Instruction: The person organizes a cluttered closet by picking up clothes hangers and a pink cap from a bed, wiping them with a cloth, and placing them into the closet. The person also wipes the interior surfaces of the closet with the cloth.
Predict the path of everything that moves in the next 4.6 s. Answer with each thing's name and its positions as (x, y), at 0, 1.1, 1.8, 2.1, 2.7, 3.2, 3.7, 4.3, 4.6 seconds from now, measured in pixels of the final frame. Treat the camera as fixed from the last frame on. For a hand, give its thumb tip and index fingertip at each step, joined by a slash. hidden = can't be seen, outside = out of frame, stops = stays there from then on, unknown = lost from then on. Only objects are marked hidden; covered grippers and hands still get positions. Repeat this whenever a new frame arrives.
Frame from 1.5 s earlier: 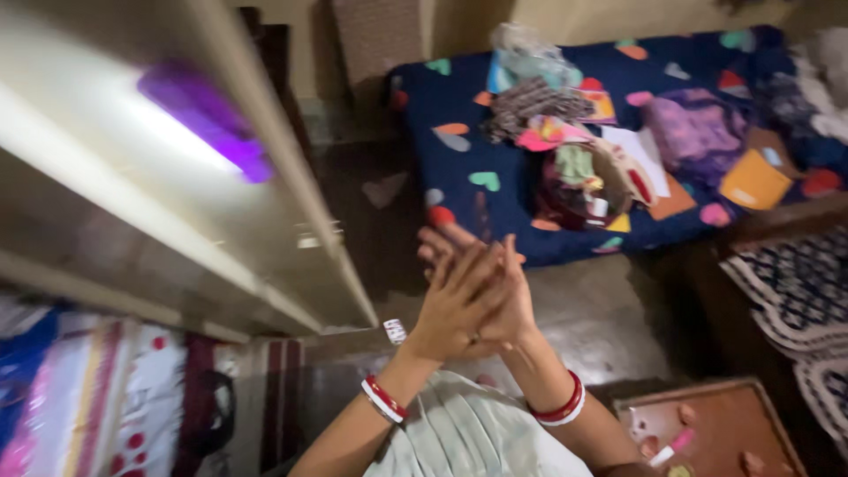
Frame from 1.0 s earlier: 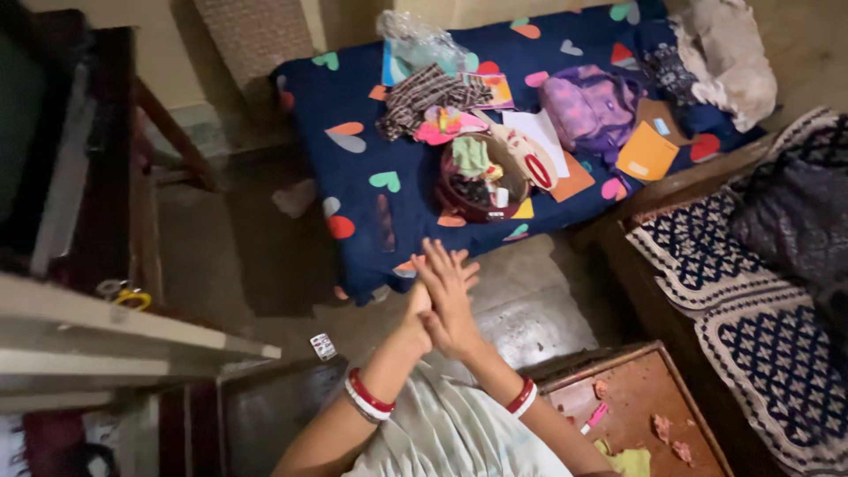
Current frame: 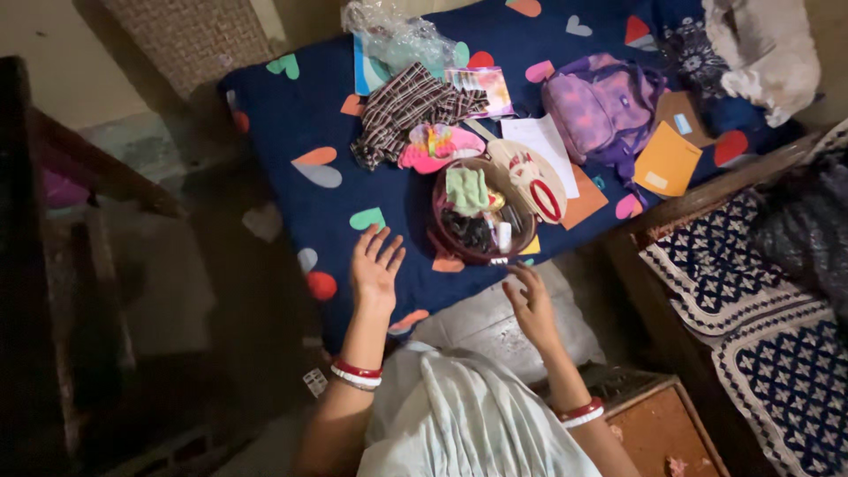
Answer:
rainbow butterfly pop-it purse: (435, 142) (434, 123) (424, 125) (413, 117) (347, 161) (427, 388) outside outside outside
light green cloth: (466, 189) (466, 197) (483, 208) (490, 174) (443, 170) (427, 276) outside outside outside
pink cap: (441, 151) (441, 151) (439, 153) (438, 130) (421, 138) (408, 167) stops
left hand: (364, 238)/(375, 228) (424, 154)/(414, 144) (411, 163)/(398, 156) (397, 161)/(391, 149) (323, 182)/(329, 167) (402, 299)/(413, 279) (422, 434)/(436, 395) outside outside
right hand: (505, 285)/(508, 268) (467, 222)/(469, 209) (496, 220)/(500, 208) (507, 186)/(506, 169) (448, 151)/(445, 152) (430, 304)/(422, 273) outside outside outside

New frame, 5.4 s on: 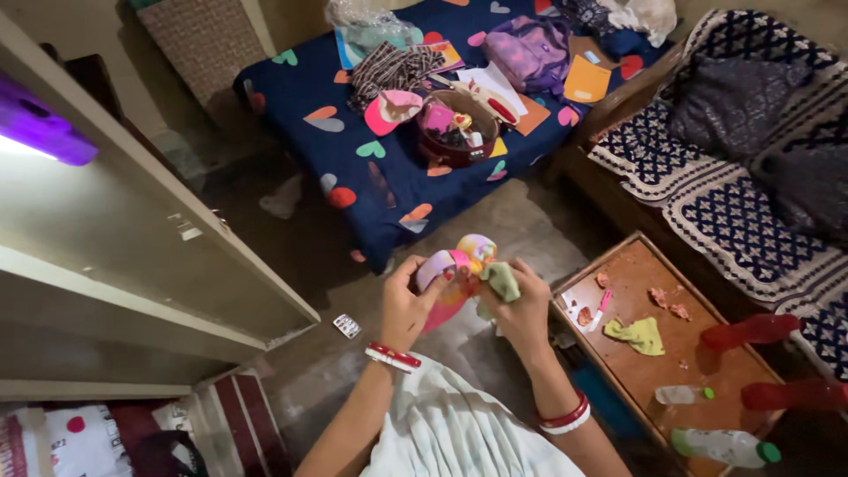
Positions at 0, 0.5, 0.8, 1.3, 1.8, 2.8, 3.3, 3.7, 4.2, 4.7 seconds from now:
rainbow butterfly pop-it purse: (454, 273) (475, 275) (488, 314) (410, 237) (335, 234) (417, 267) (399, 291) (415, 281) (418, 288) (425, 288)
light green cloth: (501, 280) (508, 283) (524, 269) (578, 266) (641, 277) (482, 279) (448, 274) (443, 269) (461, 268) (470, 259)
left hand: (448, 273)/(440, 270) (462, 282)/(457, 270) (468, 306)/(475, 288) (394, 260)/(388, 232) (304, 260)/(311, 245) (378, 270)/(401, 267) (386, 261)/(415, 230) (421, 292)/(404, 254) (414, 286)/(408, 250) (394, 282)/(411, 259)
right hand: (481, 287)/(487, 271) (485, 298)/(498, 270) (519, 269)/(521, 248) (569, 260)/(564, 256) (626, 260)/(632, 262) (461, 276)/(456, 262) (442, 277)/(432, 269) (434, 289)/(437, 269) (442, 272)/(441, 261) (456, 265)/(449, 249)

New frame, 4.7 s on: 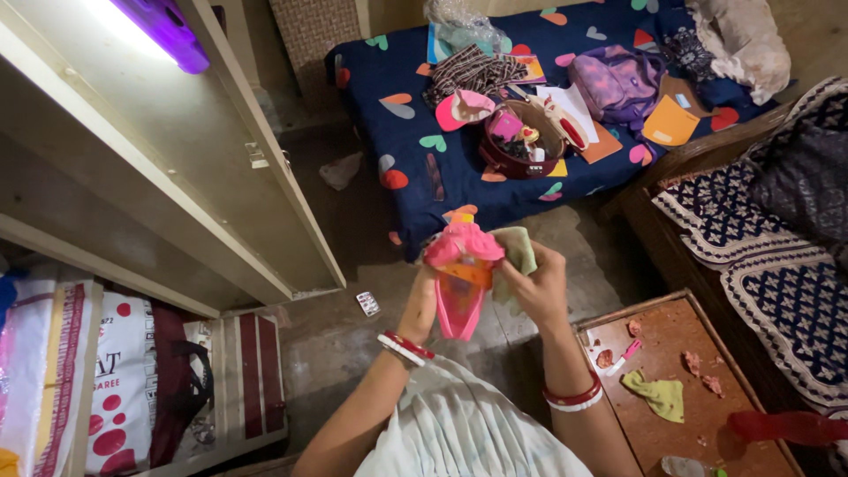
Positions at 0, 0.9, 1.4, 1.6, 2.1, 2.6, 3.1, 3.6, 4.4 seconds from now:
rainbow butterfly pop-it purse: (462, 274) (485, 257) (476, 246) (480, 257) (512, 219) (505, 252) (485, 286) (459, 266) (441, 294)
light green cloth: (514, 256) (518, 243) (505, 246) (516, 240) (534, 227) (541, 238) (508, 264) (529, 249) (507, 252)
left hand: (434, 261)/(455, 245) (441, 254)/(446, 257) (470, 252)/(461, 252) (440, 245)/(443, 252) (472, 359)/(497, 308) (314, 216)/(335, 236) (455, 266)/(451, 231) (458, 278)/(457, 246) (454, 269)/(451, 250)
right hand: (499, 258)/(496, 242) (499, 245)/(510, 229) (486, 247)/(498, 229) (499, 241)/(507, 222) (514, 226)/(522, 224) (524, 238)/(521, 236) (490, 267)/(474, 239) (521, 248)/(513, 216) (485, 263)/(478, 245)

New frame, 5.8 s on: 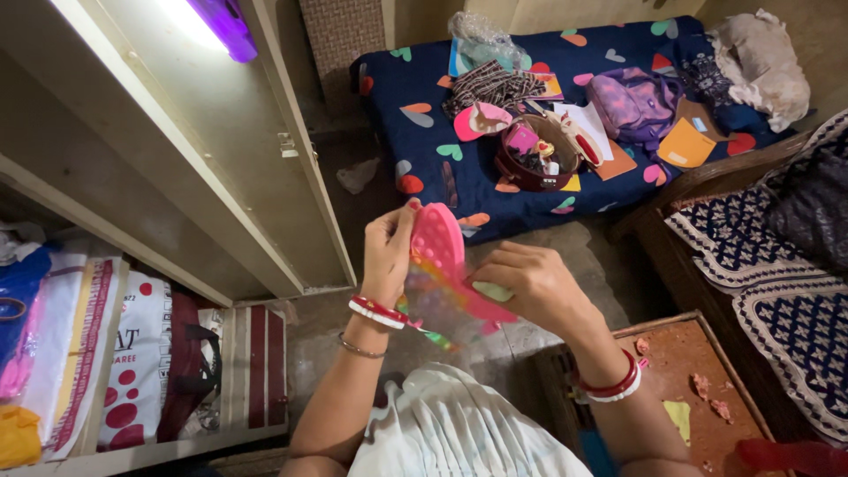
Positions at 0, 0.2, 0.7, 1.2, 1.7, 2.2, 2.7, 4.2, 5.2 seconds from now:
rainbow butterfly pop-it purse: (448, 272) (440, 267) (410, 244) (394, 226) (333, 218) (275, 220) (219, 262) (145, 323) outside
light green cloth: (492, 289) (495, 293) (517, 286) (457, 258) (359, 245) (283, 205) (244, 216) (151, 297) outside
left hand: (414, 203)/(427, 226) (403, 195)/(411, 222) (346, 193)/(366, 199) (317, 218)/(340, 210) (266, 260)/(270, 236) (249, 304)/(242, 310) (201, 284)/(179, 267) (67, 312)/(31, 318) outside
right hand: (486, 297)/(476, 279) (484, 295)/(479, 279) (495, 285)/(497, 270) (452, 232)/(442, 206) (335, 216)/(331, 201) (265, 215)/(232, 195) (211, 215)/(192, 202) (100, 295)/(102, 302) outside

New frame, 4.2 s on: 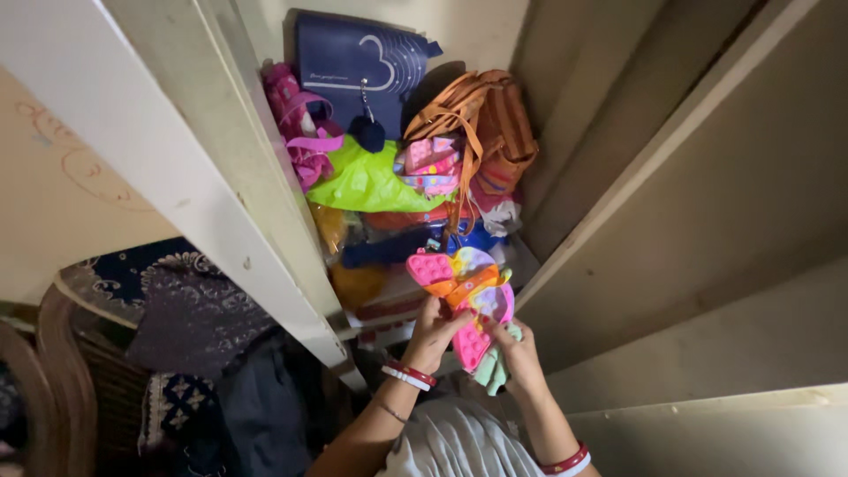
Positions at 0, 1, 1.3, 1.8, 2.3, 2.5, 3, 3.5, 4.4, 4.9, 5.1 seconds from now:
rainbow butterfly pop-it purse: (466, 297) (517, 78) (517, 78) (517, 78) (517, 78) (517, 78) hidden hidden hidden hidden hidden
light green cloth: (496, 360) (512, 140) (495, 207) (525, 307) outside outside outside outside outside outside outside
left hand: (472, 313)/(464, 288) (447, 184)/(443, 160) (449, 192)/(444, 166) (502, 264)/(504, 232) outside outside outside outside outside outside outside
right hand: (490, 322)/(484, 322) (523, 111)/(526, 110) (509, 178)/(507, 172) (547, 278)/(542, 273) outside outside outside outside outside outside outside

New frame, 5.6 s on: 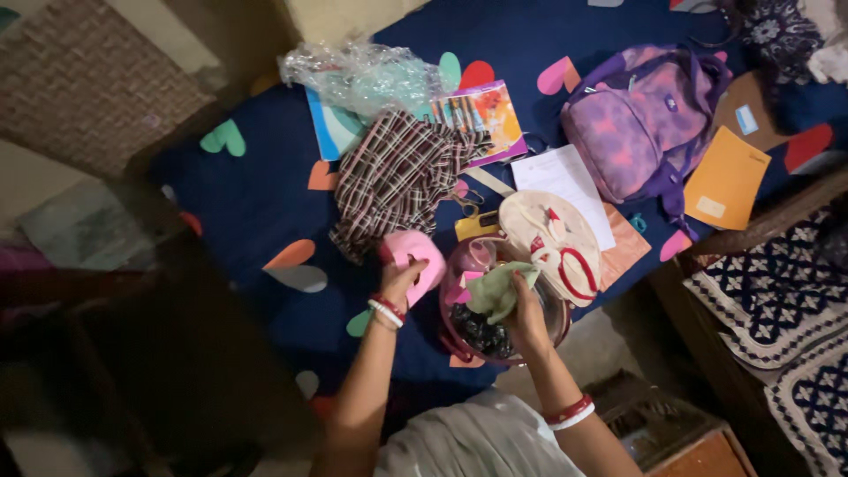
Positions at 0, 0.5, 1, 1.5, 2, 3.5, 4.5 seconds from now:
light green cloth: (498, 289) (525, 326) outside outside outside outside outside
pink cap: (412, 262) (403, 299) outside outside outside outside outside
left hand: (429, 261)/(421, 265) (375, 323)/(392, 304) outside outside outside outside outside
right hand: (517, 276)/(501, 271) (531, 333)/(539, 297) outside outside outside outside outside

